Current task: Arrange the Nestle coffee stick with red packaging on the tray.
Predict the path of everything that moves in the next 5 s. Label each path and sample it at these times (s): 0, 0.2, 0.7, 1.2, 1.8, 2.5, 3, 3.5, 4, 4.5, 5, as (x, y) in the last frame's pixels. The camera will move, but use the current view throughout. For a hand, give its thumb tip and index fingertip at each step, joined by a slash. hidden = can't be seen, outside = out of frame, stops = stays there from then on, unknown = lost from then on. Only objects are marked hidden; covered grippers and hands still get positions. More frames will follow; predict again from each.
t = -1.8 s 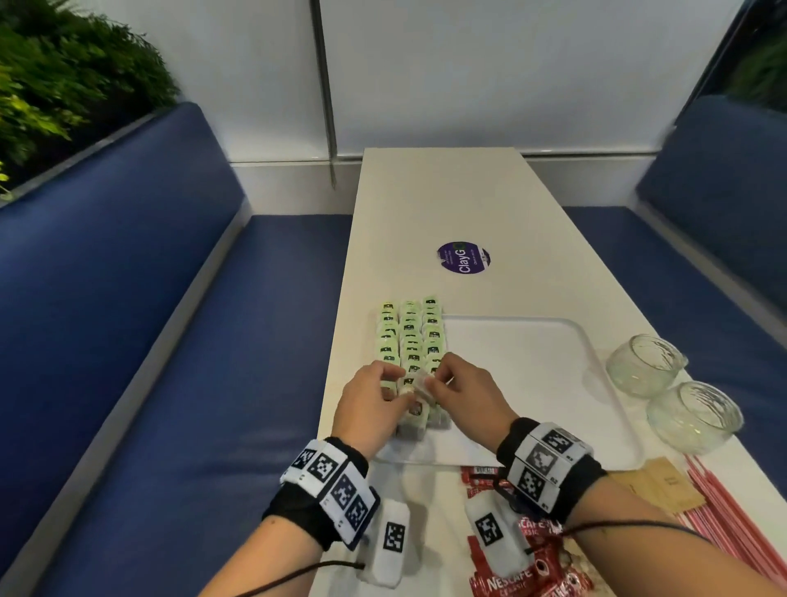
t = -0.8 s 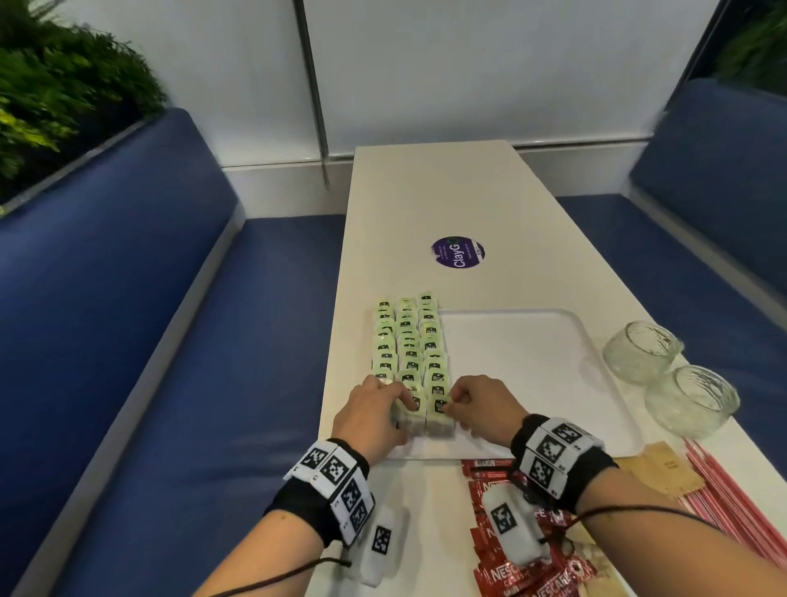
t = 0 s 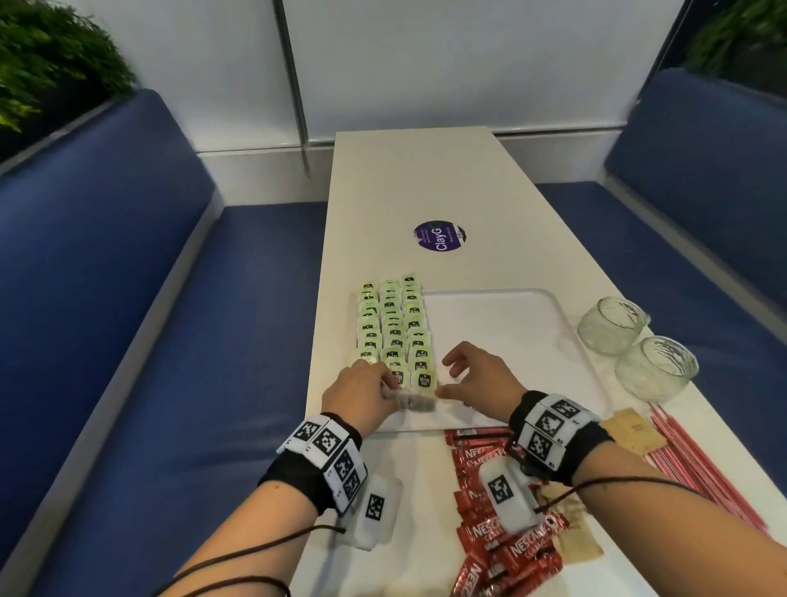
red Nescafe coffee stick: hidden hidden hidden hidden hidden (470, 396) (449, 331) (454, 293) (445, 296) stops
red Nescafe coffee stick: hidden hidden hidden hidden hidden (438, 371) (420, 316) (410, 274) (400, 295) (434, 308) (432, 308)
red Nescafe coffee stick: hidden hidden hidden hidden hidden (425, 386) (410, 329) (393, 308) (378, 289) (410, 292) (407, 295)
left hand: (401, 396)/(396, 387) (411, 424)/(410, 412) (469, 575)/(444, 548) (485, 500)/(475, 475) (474, 485)/(468, 474) (455, 400)/(449, 397) (440, 327)/(435, 332) (407, 273)/(407, 289) (395, 283)/(401, 295) (440, 285)/(433, 306) (447, 302)/(439, 301)
right hand: (433, 393)/(445, 366) (462, 418)/(465, 395) (528, 529)/(522, 501) (528, 533)/(525, 499) (524, 526)/(517, 499) (479, 412)/(475, 404) (456, 335)/(461, 342) (470, 293)/(475, 303) (459, 293)/(467, 300) (453, 289)/(453, 299) (466, 303)/(464, 309)

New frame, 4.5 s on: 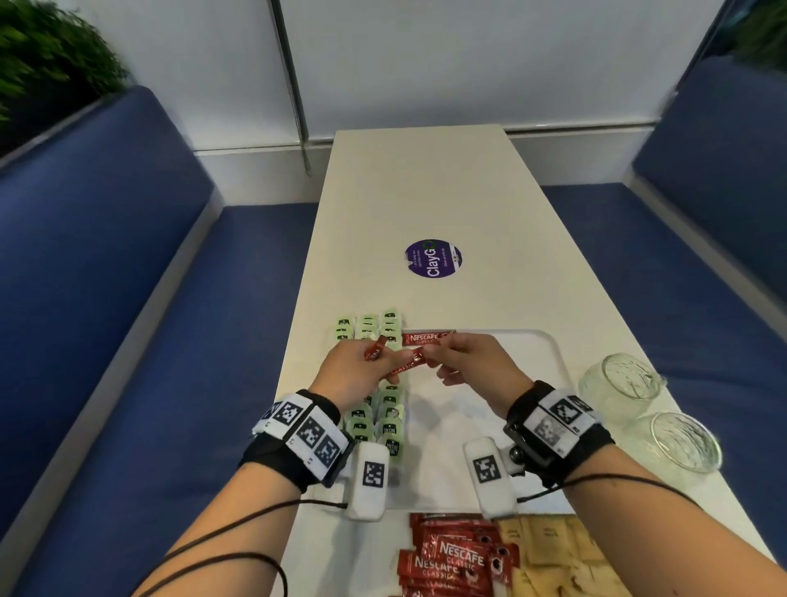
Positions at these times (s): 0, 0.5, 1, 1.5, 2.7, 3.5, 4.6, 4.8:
red Nescafe coffee stick: (407, 363) (404, 368) (442, 366) (430, 348) hidden (431, 349) stops
red Nescafe coffee stick: (375, 350) (370, 355) (367, 352) (365, 349) (426, 383) (448, 378) (432, 362) (432, 362)
left hand: (410, 344)/(402, 366) (417, 366)/(408, 363) (351, 346)/(353, 345) (366, 345)/(371, 348) (443, 395)/(435, 389) (379, 351)/(379, 352) (414, 430)/(406, 433) (445, 541)/(433, 535)
right hand: (427, 347)/(427, 356) (440, 368)/(439, 372) (469, 364)/(470, 371) (453, 348)/(463, 343) (448, 373)/(453, 370) (472, 375)/(482, 395) (472, 407)/(483, 418) (473, 485)/(482, 485)

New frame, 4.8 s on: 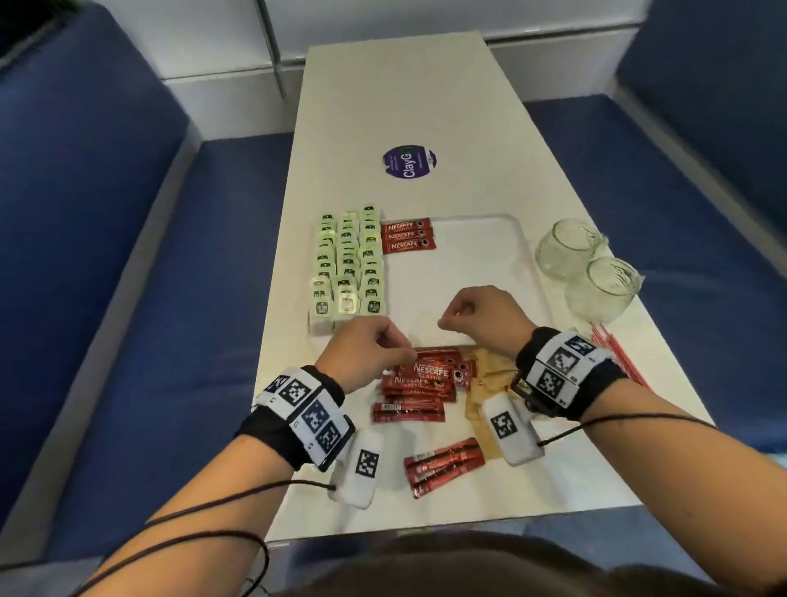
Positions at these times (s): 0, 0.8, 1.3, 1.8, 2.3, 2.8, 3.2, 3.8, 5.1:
red Nescafe coffee stick: hidden (430, 375) (433, 357) (420, 330) (409, 264) (410, 260) (408, 254) stops
red Nescafe coffee stick: hidden hidden (442, 398) (388, 321) (373, 268) (354, 242) (355, 243) (401, 253) (408, 261)
red Nescafe coffee stick: hidden hidden hidden (385, 302) (365, 249) (353, 227) (354, 226) hidden (375, 251)
left hand: (415, 354)/(406, 351) (436, 447)/(430, 419) (437, 419)/(428, 410) (416, 324)/(398, 339) (397, 257)/(385, 271) (363, 245)/(367, 257) (366, 240)/(372, 247) (407, 249)/(413, 256) (391, 251)/(392, 264)
right hand: (439, 320)/(447, 322) (446, 387)/(450, 374) (452, 370)/(458, 361) (426, 337)/(428, 331) (440, 263)/(436, 264) (431, 257)/(439, 253) (431, 250)/(438, 247) (415, 244)/(415, 267) (432, 255)/(430, 263)

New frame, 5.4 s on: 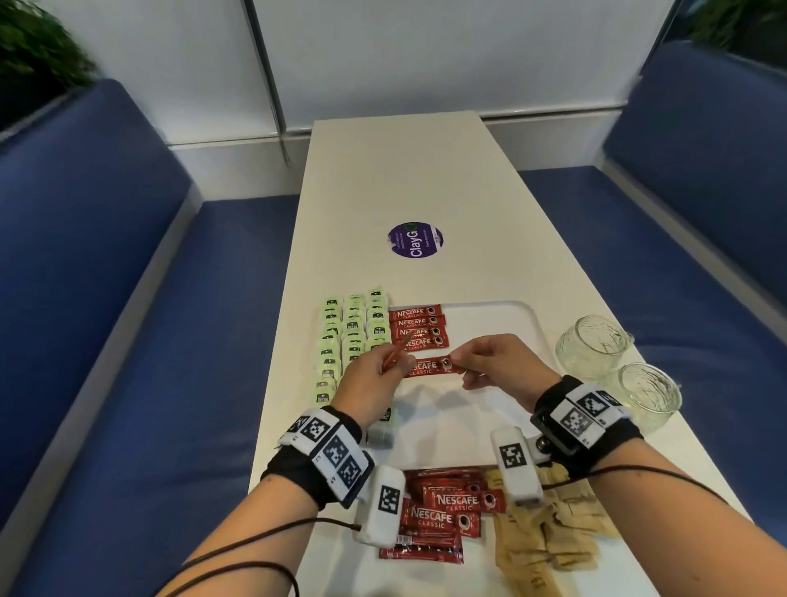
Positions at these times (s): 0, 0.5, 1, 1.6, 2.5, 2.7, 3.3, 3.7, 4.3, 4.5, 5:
red Nescafe coffee stick: (432, 366) (422, 355) (421, 349) stops
red Nescafe coffee stick: (393, 354) (358, 321) (384, 340) (414, 352) (425, 362) (422, 358) stops
red Nescafe coffee stick: hidden hidden hidden hidden hidden hidden hidden hidden (453, 476) (448, 463) (441, 433)
red Nescafe coffee stick: hidden hidden hidden hidden hidden hidden hidden hidden (415, 486) (391, 444) (412, 417)
left hand: (411, 351)/(411, 357) (349, 331)/(360, 342) (378, 343)/(381, 360) (398, 358)/(399, 359) (373, 343)/(383, 338) (367, 345)/(379, 340) (412, 413)/(414, 409) (444, 547)/(441, 495) (414, 496)/(412, 483) (393, 462)/(399, 457) (437, 432)/(430, 448)
right hand: (454, 356)/(453, 362) (443, 347)/(452, 353) (442, 338)/(454, 343) (437, 344)/(440, 349) (446, 358)/(458, 352) (441, 354)/(453, 349) (453, 404)/(461, 394) (469, 506)/(467, 477) (472, 490)/(470, 482) (478, 472)/(475, 471) (442, 442)/(446, 442)

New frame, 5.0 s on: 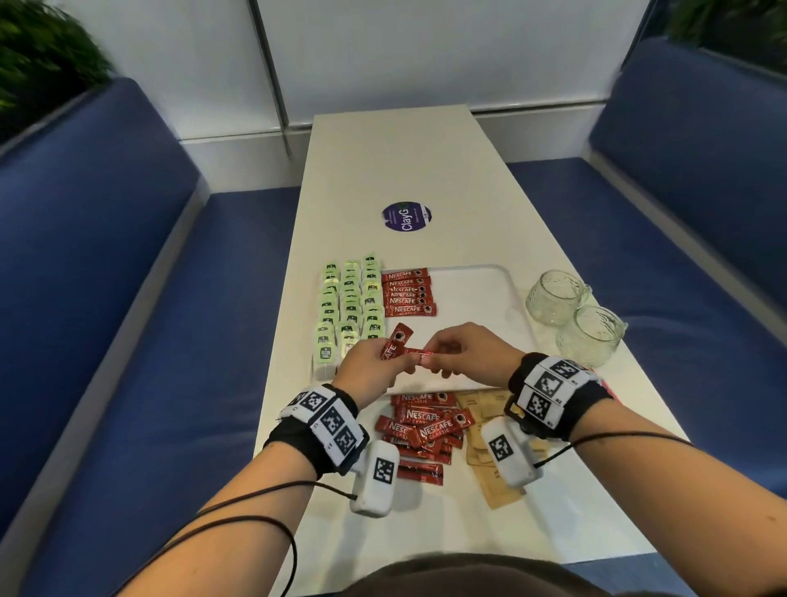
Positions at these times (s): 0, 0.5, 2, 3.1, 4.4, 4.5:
red Nescafe coffee stick: (421, 357) (422, 327) (410, 312) stops
red Nescafe coffee stick: (396, 342) (368, 289) (403, 301) (414, 326) stops
left hand: (416, 353)/(411, 367) (373, 292)/(377, 301) (392, 311)/(394, 296) (373, 306)/(382, 300) (420, 433)/(425, 400) (415, 440)/(422, 397)
right hand: (420, 360)/(424, 363) (444, 320)/(443, 329) (425, 290)/(426, 294) (433, 318)/(444, 313) (442, 424)/(442, 410) (443, 419)/(446, 408)

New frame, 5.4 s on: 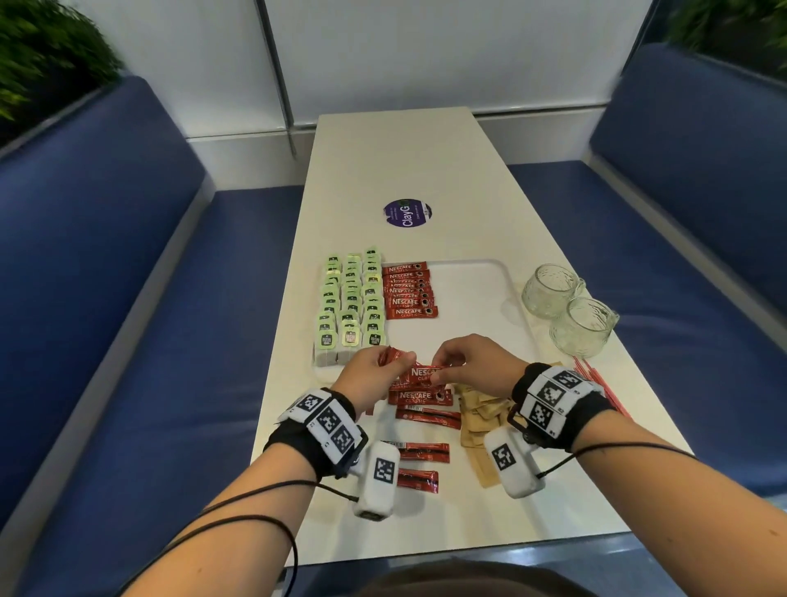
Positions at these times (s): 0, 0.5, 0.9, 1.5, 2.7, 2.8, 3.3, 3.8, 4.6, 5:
red Nescafe coffee stick: (425, 373) (419, 345) (404, 340) (415, 315) (407, 301) stops
red Nescafe coffee stick: (391, 357) (361, 323) (385, 341) hidden (394, 298) (400, 302) (408, 301) (407, 292) (412, 326) (413, 324)
red Nescafe coffee stick: hidden (371, 374) hidden hidden (364, 342) (367, 334) (384, 293) (368, 306) (357, 315) (374, 310)
left hand: (415, 350)/(408, 363) (372, 315)/(383, 323) (413, 335)/(407, 345) (379, 297)/(380, 312) (400, 306)/(401, 310) (409, 306)/(408, 311) (416, 293)/(410, 293) (393, 281)/(389, 287) (364, 293)/(372, 296) (376, 288)/(386, 308)
right hand: (430, 378)/(435, 373) (429, 355)/(429, 354) (411, 343)/(414, 349) (440, 316)/(437, 319) (423, 281)/(425, 294) (414, 287)/(414, 296) (409, 290)/(415, 287) (428, 297)/(427, 300) (429, 321)/(438, 318) (430, 301)/(442, 317)

